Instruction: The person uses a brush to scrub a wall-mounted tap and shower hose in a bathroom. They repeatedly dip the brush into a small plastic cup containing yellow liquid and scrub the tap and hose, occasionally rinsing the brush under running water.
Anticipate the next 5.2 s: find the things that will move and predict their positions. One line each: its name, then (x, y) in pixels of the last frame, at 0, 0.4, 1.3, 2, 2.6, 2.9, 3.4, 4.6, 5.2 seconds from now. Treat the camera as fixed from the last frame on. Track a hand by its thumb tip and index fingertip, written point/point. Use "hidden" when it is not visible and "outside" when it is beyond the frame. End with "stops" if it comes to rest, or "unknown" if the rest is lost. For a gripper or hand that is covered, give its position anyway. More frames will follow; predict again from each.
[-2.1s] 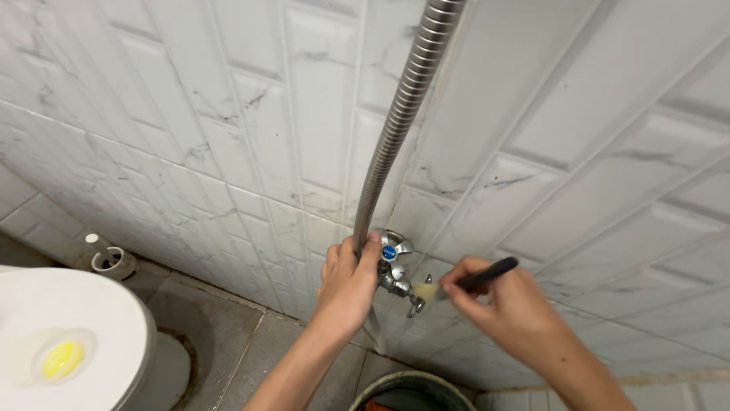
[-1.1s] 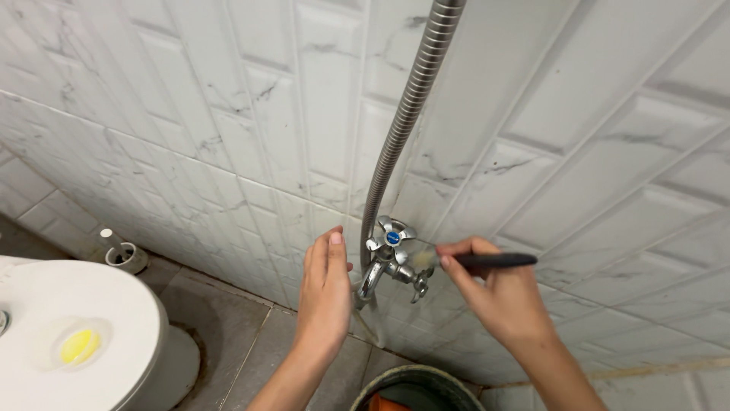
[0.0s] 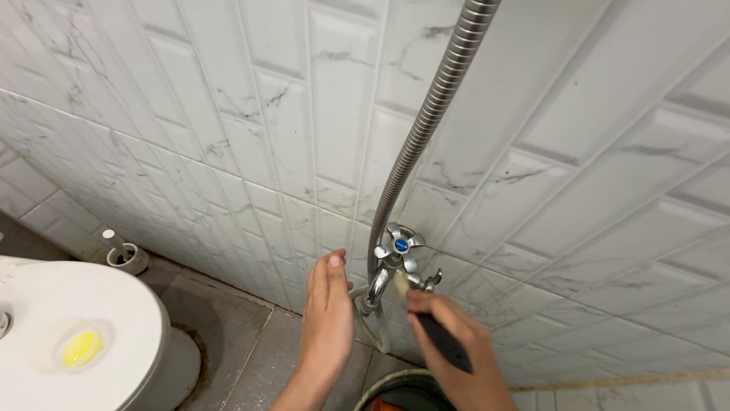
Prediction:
black-handled paintbrush: (429, 322) (473, 279) (499, 306) (473, 267) (469, 246) (445, 246) (481, 272) (454, 272) (412, 325)
left hand: (329, 261)/(343, 253) (340, 270)/(350, 262) (358, 291)/(368, 289) (356, 301)/(368, 297) (337, 292)/(348, 287) (336, 291)/(349, 286) (339, 286)/(351, 282) (362, 297)/(375, 293) (352, 298)/(365, 295)
right hand: (416, 322)/(420, 308) (450, 286)/(452, 286) (474, 296)/(467, 296) (449, 269)/(446, 268) (437, 247)/(437, 236) (430, 246)/(432, 242) (456, 254)/(462, 240) (433, 276)/(443, 273) (400, 316)/(396, 299)

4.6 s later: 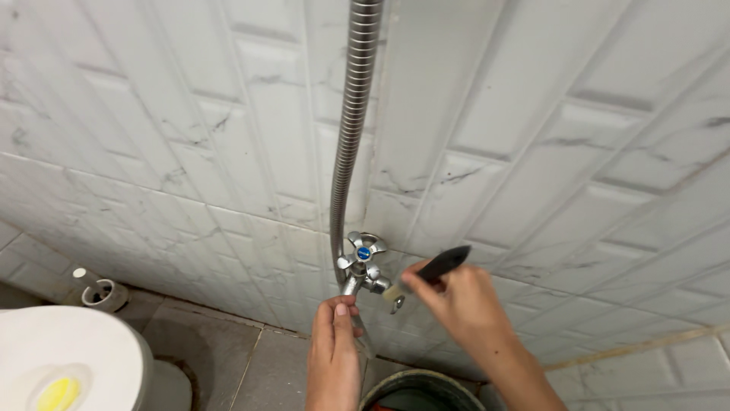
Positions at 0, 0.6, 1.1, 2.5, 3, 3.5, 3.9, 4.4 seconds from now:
black-handled paintbrush: (427, 273) (388, 331) (409, 325) (461, 320) (453, 355) (406, 283) (434, 314) (438, 349)
left hand: (339, 309)/(353, 303) (330, 310)/(345, 305) (327, 311)/(341, 306) (330, 311)/(345, 307) (333, 307)/(347, 303) (332, 300)/(359, 301) (333, 300)/(364, 306) (348, 301)/(375, 311)
right hand: (407, 280)/(417, 276) (375, 324)/(369, 308) (392, 319)/(385, 299) (440, 310)/(436, 298) (427, 332)/(428, 319) (394, 304)/(387, 293) (427, 326)/(420, 311) (426, 338)/(425, 320)

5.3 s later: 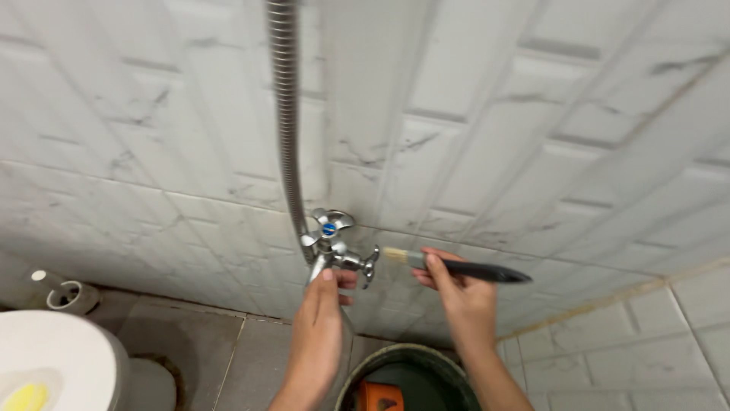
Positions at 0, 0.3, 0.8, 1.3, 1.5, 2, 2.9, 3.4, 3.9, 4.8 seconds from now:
black-handled paintbrush: (456, 267) (448, 261) (421, 277) (449, 266) (415, 279) (381, 312) (362, 313) (377, 297) (322, 339) (182, 362)
left hand: (324, 274)/(352, 280) (325, 268)/(352, 272) (317, 267)/(342, 272) (310, 275)/(336, 276) (285, 279)/(313, 278) (251, 291)/(280, 286) (258, 289)/(286, 286) (263, 293)/(292, 293) (264, 297)/(293, 298) (63, 373)/(113, 358)
right hand: (430, 260)/(424, 254) (423, 255)/(415, 257) (406, 271)/(399, 272) (417, 263)/(415, 250) (391, 272)/(394, 260) (354, 303)/(355, 287) (340, 303)/(339, 283) (349, 292)/(349, 273) (306, 319)/(303, 295) (157, 365)/(155, 354)

